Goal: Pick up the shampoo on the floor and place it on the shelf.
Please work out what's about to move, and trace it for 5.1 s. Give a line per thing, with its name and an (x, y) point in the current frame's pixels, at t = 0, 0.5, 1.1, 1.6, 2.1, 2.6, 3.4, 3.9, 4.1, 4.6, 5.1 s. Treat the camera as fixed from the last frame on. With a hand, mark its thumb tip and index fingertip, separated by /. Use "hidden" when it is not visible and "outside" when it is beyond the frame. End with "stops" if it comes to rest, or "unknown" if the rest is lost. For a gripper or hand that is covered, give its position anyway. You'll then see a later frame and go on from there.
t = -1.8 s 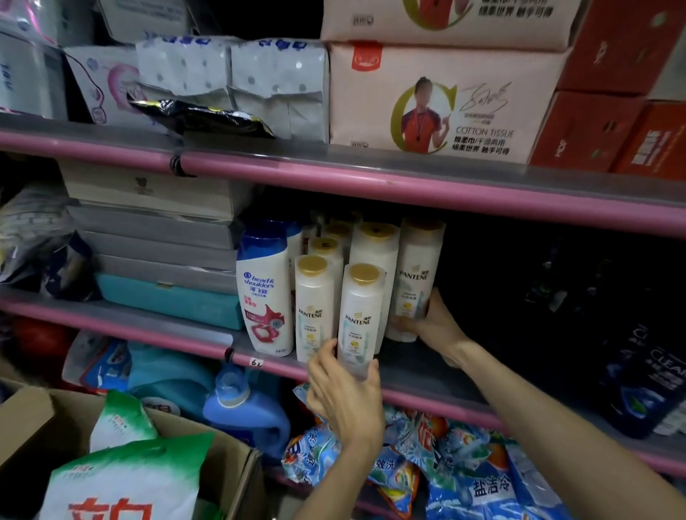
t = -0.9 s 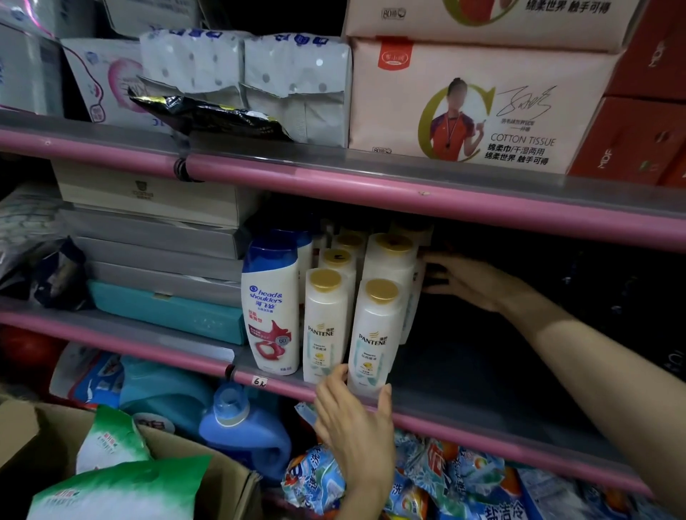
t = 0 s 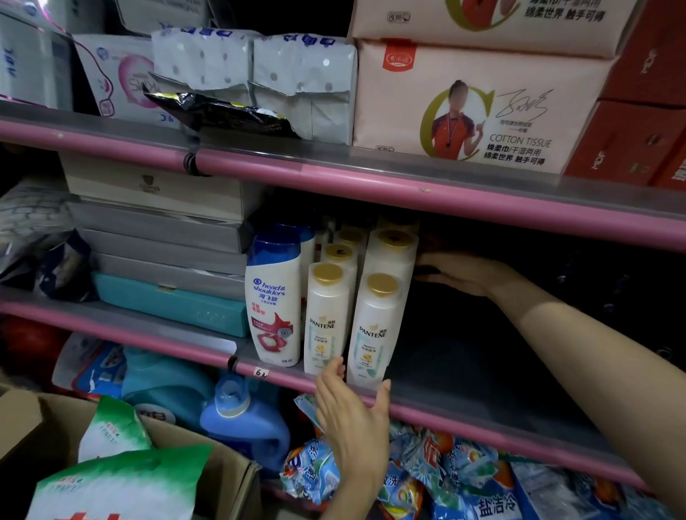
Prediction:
left hand: (388, 383)/(339, 358) (374, 432)/(352, 407) outside outside outside outside outside outside outside outside outside
right hand: (404, 261)/(394, 240) (457, 338)/(456, 313) outside outside outside outside outside outside outside outside outside

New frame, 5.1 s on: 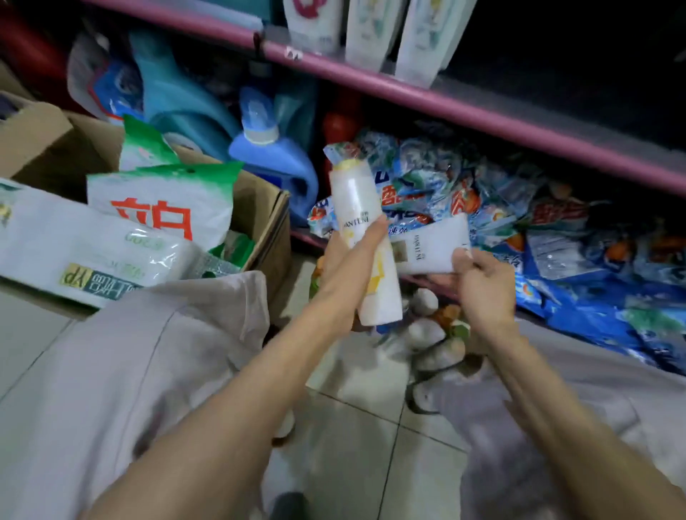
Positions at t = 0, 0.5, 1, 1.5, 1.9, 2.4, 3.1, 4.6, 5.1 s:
small Pantene bottle with yellow label: (366, 242) (395, 79) (457, 108) (501, 101) (510, 132) (520, 113) outside outside outside
white Pantene tube with gold cap: (429, 248) (658, 95) (667, 116) stops
left hand: (384, 219)/(375, 224) (423, 37)/(411, 61) (500, 105)/(471, 95) (547, 136)/(498, 120) (548, 162)/(487, 155) (565, 143)/(507, 128) outside (500, 28)/outside unknown
right hand: (456, 253)/(442, 264) outside outside outside outside (552, 40)/(518, 55) outside unknown

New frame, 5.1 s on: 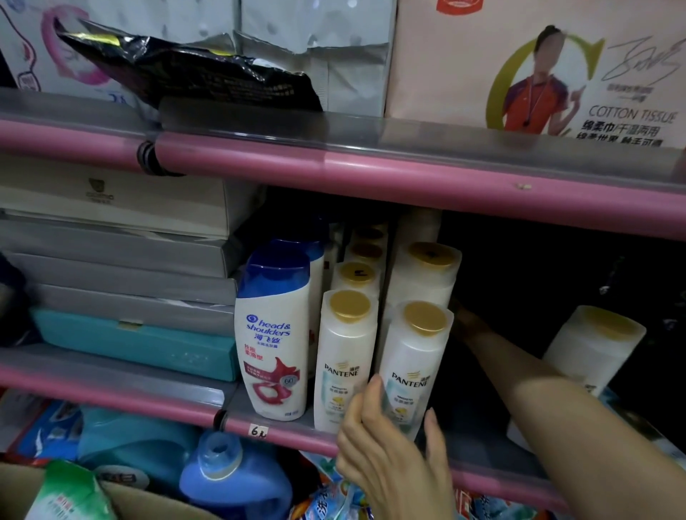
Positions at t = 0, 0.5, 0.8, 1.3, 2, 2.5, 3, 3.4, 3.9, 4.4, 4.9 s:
tall white Pantene bottle: (423, 287) (423, 287) (423, 287) (421, 281) (416, 271) (415, 269) (442, 249) stops
small Pantene bottle with teal label: (411, 370) (411, 370) (411, 370) (411, 370) (411, 370) (411, 370) (415, 367) (426, 327) (413, 307) (413, 305) (440, 276)
small Pantene bottle with yellow label: (581, 367) (581, 367) (581, 367) (581, 367) (581, 367) (581, 367) (581, 367) (581, 367) (581, 367) (581, 367) (582, 385)

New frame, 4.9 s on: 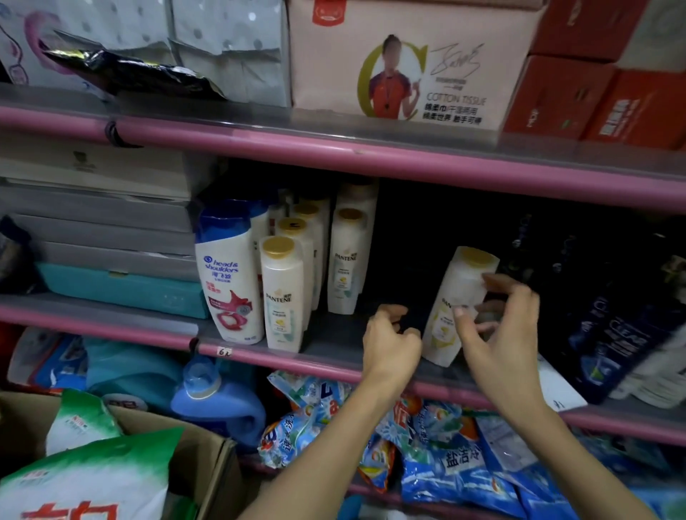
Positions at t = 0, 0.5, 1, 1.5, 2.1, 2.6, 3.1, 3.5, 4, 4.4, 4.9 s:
small Pantene bottle with teal label: (345, 261) (345, 261) (345, 261) (345, 261) (345, 261) (345, 261) (347, 232) (347, 237) stops
small Pantene bottle with yellow label: (457, 306) (432, 299) (345, 280) (341, 274) (340, 302) (340, 303) (341, 303) (340, 302) (334, 302) stops
white Pantene tube with gold cap: (555, 386) (555, 386) (555, 386) (555, 386) (555, 386) (555, 386) (555, 386) (555, 386) (555, 386) (555, 386) (508, 347)
left hand: (408, 331)/(405, 306) (429, 339)/(414, 313) (346, 328)/(331, 299) (346, 327)/(322, 295) (343, 350)/(312, 321) (354, 344)/(310, 322) (360, 348)/(317, 327) (354, 348)/(314, 329) (349, 346)/(312, 330) (348, 349)/(309, 329) (413, 367)/(394, 337)
right hand: (458, 307)/(483, 277) (422, 335)/(431, 321) (337, 319)/(348, 303) (329, 315)/(343, 297) (331, 348)/(337, 319) (364, 299)/(370, 282) (348, 292)/(347, 286) (345, 314)/(344, 290) (338, 320)/(335, 298) (345, 327)/(343, 297) (495, 374)/(524, 318)

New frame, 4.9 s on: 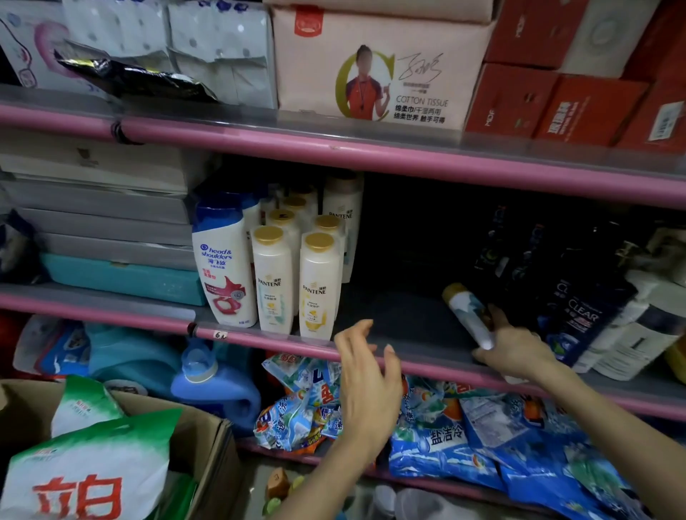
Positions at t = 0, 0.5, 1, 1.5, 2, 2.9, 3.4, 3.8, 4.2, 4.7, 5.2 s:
white Pantene tube with gold cap: (478, 325) (536, 374) (482, 374) (553, 417) (589, 441) (473, 390) (419, 283) (370, 259) (355, 248) (348, 236) (345, 232)
left hand: (391, 342)/(374, 317) (418, 362)/(387, 288) (466, 455)/(442, 415) (487, 499)/(482, 469) outside/(499, 476) (465, 492)/(447, 440) (327, 312)/(299, 306) (340, 326)/(299, 318) (341, 331)/(302, 323) stops
right hand: (470, 352)/(497, 302) (530, 325)/(442, 335) (521, 365)/(452, 400) (466, 373)/(453, 339) (484, 366)/(468, 333) (420, 367)/(424, 333) (392, 302)/(402, 283) (352, 280)/(362, 261) (345, 284)/(354, 263) (340, 275)/(344, 259) (339, 277)/(340, 259)

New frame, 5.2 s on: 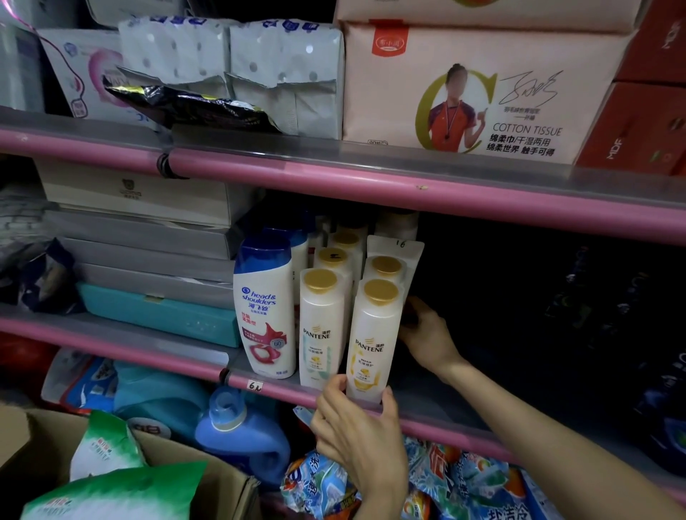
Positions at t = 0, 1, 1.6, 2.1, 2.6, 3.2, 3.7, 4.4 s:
left hand: (390, 392)/(347, 382) (384, 452)/(350, 422) outside outside outside outside outside outside
right hand: (389, 322)/(390, 301) (422, 408)/(417, 387) outside outside outside outside outside outside

